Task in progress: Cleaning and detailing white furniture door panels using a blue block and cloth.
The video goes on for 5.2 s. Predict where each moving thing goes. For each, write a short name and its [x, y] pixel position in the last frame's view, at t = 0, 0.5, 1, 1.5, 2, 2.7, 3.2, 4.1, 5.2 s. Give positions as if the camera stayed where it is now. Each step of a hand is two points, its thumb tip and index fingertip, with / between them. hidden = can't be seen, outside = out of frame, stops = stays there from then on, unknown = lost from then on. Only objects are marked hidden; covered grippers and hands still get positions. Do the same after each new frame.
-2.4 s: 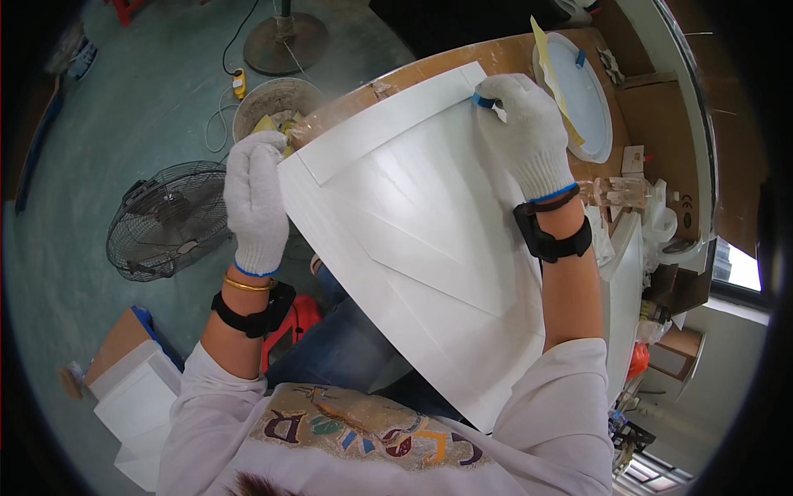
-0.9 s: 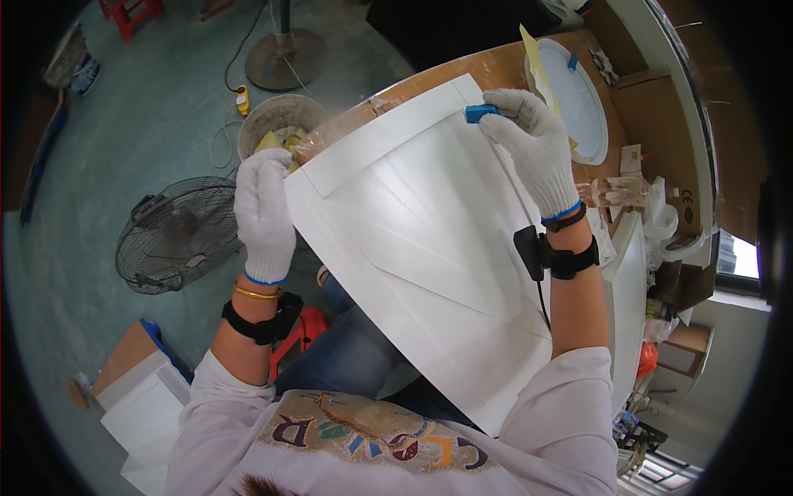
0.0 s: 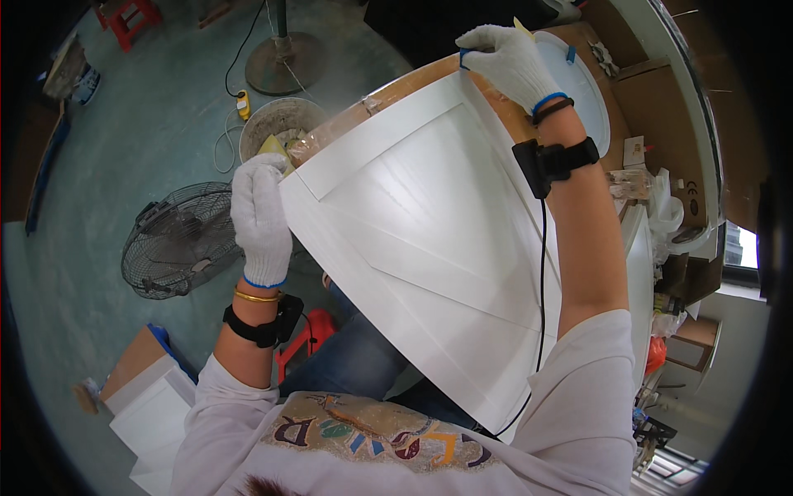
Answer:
small blue block: [465, 58] [464, 61] [462, 271] [508, 399] [514, 382] [541, 441] [527, 429] [518, 424] [517, 424]
left hand: [264, 172]/[276, 162] [268, 171]/[281, 162] [270, 168]/[283, 161] [241, 153]/[257, 150] [357, 335]/[368, 321] [458, 399]/[498, 392] [456, 391]/[495, 385] [459, 400]/[495, 394] [458, 400]/[493, 394]
right hand: [467, 57]/[464, 44] [469, 57]/[466, 42] [472, 284]/[471, 247] [509, 407]/[516, 388] [516, 390]/[527, 374] [537, 446]/[549, 439] [529, 434]/[538, 424] [515, 425]/[525, 426] [515, 426]/[525, 426]

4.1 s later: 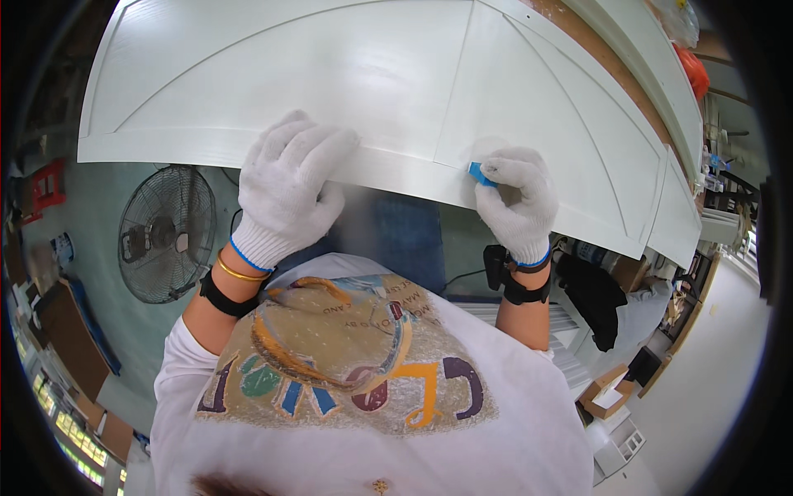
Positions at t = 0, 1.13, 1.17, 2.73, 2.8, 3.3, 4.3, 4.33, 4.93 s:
small blue block: [482, 174] [478, 174] [478, 174] [521, 162] [519, 160] [537, 104] [642, 185] [639, 196] [624, 260]
left hand: [319, 176]/[348, 134] [316, 177]/[345, 136] [317, 177]/[346, 136] [367, 191]/[403, 143] [396, 190]/[437, 145] [432, 195]/[457, 151] [415, 205]/[438, 159] [413, 204]/[436, 157] [332, 185]/[354, 132]
right hand: [484, 179]/[491, 170] [484, 181]/[487, 170] [484, 181]/[487, 170] [513, 175]/[538, 162] [515, 172]/[539, 159] [545, 116]/[550, 90] [644, 193]/[648, 182] [641, 202]/[645, 192] [626, 266]/[630, 264]

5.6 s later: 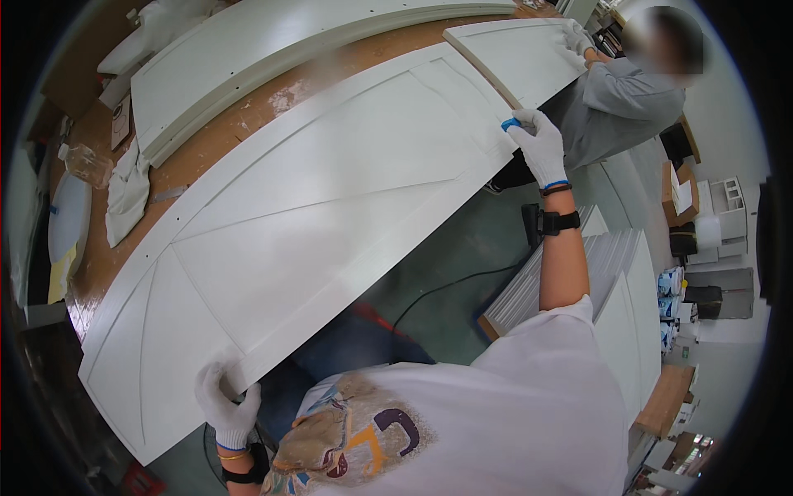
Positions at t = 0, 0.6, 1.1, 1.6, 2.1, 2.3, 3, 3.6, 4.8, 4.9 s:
small blue block: [511, 124] [518, 140] [517, 132] [483, 95] [419, 61] [419, 62] [424, 65] [433, 77] [440, 82] [440, 80]
right hand: [512, 127]/[514, 116] [519, 139]/[521, 131] [520, 132]/[519, 126] [489, 95]/[492, 85] [421, 63]/[420, 57] [420, 63]/[421, 57] [426, 66]/[425, 61] [436, 79]/[431, 71] [443, 83]/[438, 75] [442, 82]/[438, 73]

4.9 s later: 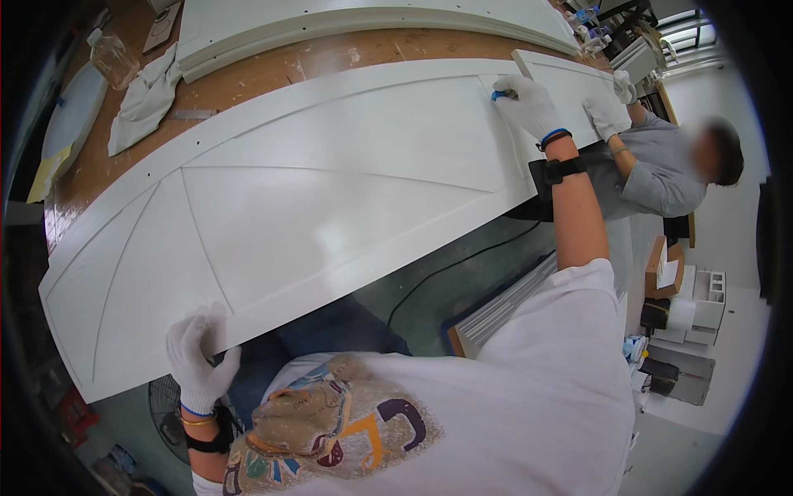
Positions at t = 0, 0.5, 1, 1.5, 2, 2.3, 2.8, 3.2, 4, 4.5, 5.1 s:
small blue block: [499, 94] [503, 101] [503, 101] [507, 117] [515, 142] [513, 126] [516, 126] [518, 158] [526, 158] [528, 170] [521, 162]
right hand: [501, 96]/[500, 87] [507, 105]/[504, 96] [506, 104]/[505, 96] [510, 120]/[508, 112] [519, 142]/[516, 132] [516, 130]/[516, 120] [519, 132]/[518, 121] [524, 161]/[521, 150] [527, 164]/[528, 154] [530, 175]/[531, 165] [524, 165]/[524, 155]

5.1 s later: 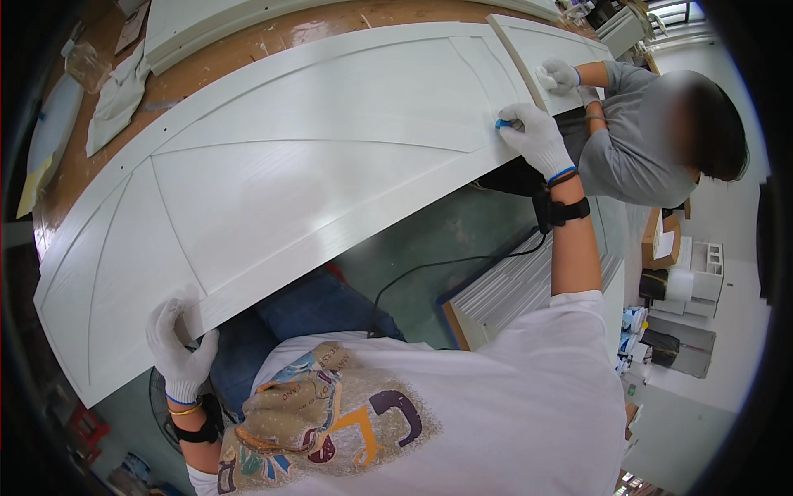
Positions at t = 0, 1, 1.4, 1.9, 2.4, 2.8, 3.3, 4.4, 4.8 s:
small blue block: [502, 124] [497, 90] [495, 88] [493, 65] [207, 308] [163, 349] [131, 335] [145, 315] [128, 326]
white cloth: [118, 99] [118, 99] [118, 99] [118, 99] [118, 99] [118, 99] [118, 99] [103, 85] [235, 37]
right hand: [506, 127]/[505, 116] [501, 92]/[498, 85] [499, 90]/[497, 83] [495, 72]/[495, 60] [226, 291]/[215, 277] [172, 339]/[164, 335] [209, 246]/[217, 237] [110, 81]/[117, 70] outside

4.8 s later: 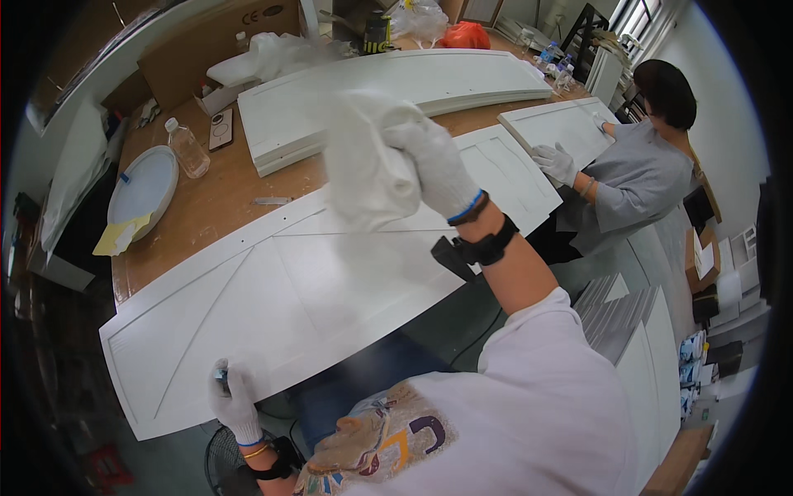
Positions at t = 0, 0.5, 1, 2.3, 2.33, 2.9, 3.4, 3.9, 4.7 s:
small blue block: [222, 377] [254, 356] [254, 360] [453, 325] [455, 324] [459, 320] [457, 319] stops
white cloth: [369, 161] [513, 147] [481, 152] [496, 164] [494, 164] [539, 214] [552, 241] [568, 272] [550, 258]
left hand: [231, 372]/[225, 362] [265, 352]/[256, 342] [266, 354]/[257, 347] [450, 334]/[447, 318] [454, 330]/[451, 315] [457, 327]/[455, 312] [455, 326]/[453, 310] stops
right hand: [391, 130]/[377, 118] [512, 138]/[515, 127] [480, 146]/[480, 145] [487, 156]/[495, 157] [487, 156]/[496, 157] [522, 198]/[530, 197] [544, 227]/[548, 226] [570, 236]/[567, 234] [552, 222]/[549, 225]

